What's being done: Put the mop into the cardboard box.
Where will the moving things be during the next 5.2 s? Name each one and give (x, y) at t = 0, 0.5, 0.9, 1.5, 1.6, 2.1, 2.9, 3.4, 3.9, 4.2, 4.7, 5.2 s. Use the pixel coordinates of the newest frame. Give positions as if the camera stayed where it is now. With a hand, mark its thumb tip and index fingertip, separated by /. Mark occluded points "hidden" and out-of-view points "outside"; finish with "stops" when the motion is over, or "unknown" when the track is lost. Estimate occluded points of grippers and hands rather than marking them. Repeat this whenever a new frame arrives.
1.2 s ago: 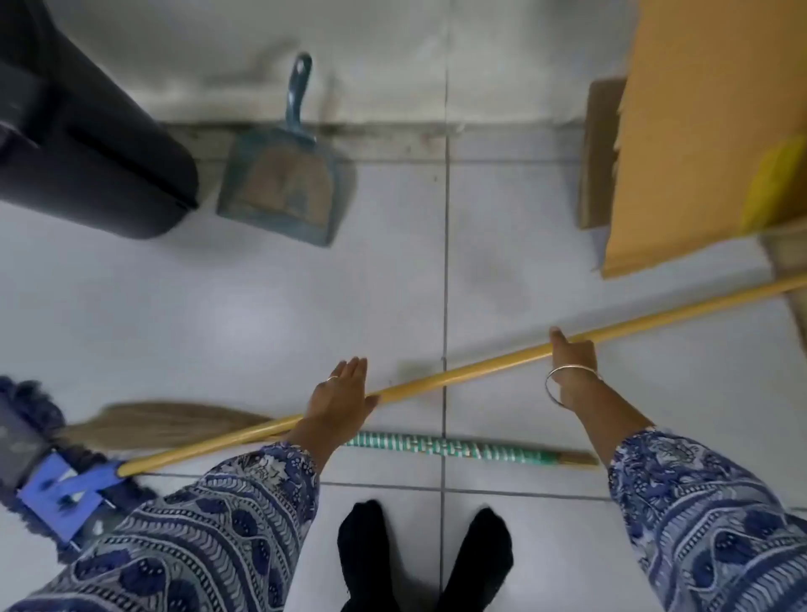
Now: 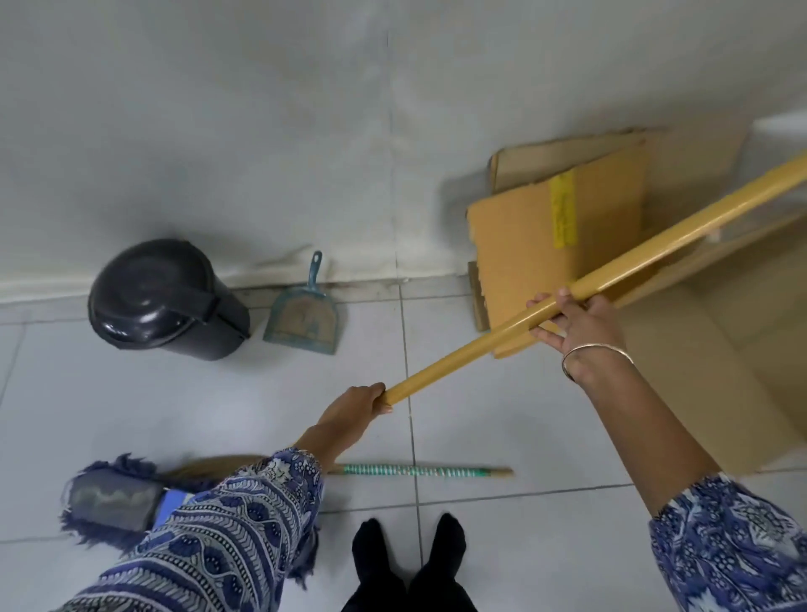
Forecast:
blue mop with yellow handle: (441, 368) (604, 232) outside outside outside outside (785, 143) (768, 138) (774, 132) outside outside outside
left hand: (390, 404)/(378, 410) (605, 312)/(597, 327) outside outside outside outside outside outside outside outside (681, 269)/(624, 261) (357, 440)/(335, 428)

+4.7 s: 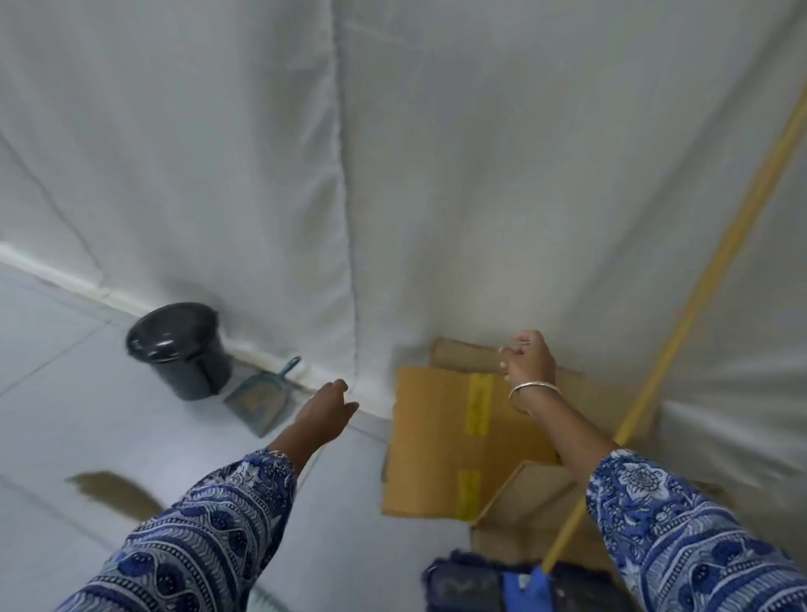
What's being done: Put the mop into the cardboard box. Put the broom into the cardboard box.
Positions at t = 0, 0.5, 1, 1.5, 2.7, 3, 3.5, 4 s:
straw broom with green striped handle: (132, 501) (132, 501) (132, 501) (198, 504) outside outside outside outside
left hand: (343, 402)/(331, 390) (159, 437)/(159, 429) (181, 526)/(188, 518) (200, 549)/(217, 545) (581, 598)/(582, 581) outside/(696, 583) (707, 573)/(707, 569) (691, 529)/(682, 524)
right hand: (489, 356)/(499, 345) (302, 416)/(310, 412) (256, 550)/(252, 548) (277, 590)/(276, 588) (709, 500)/(725, 500) outside (782, 508)/(782, 500) (737, 460)/(736, 455)

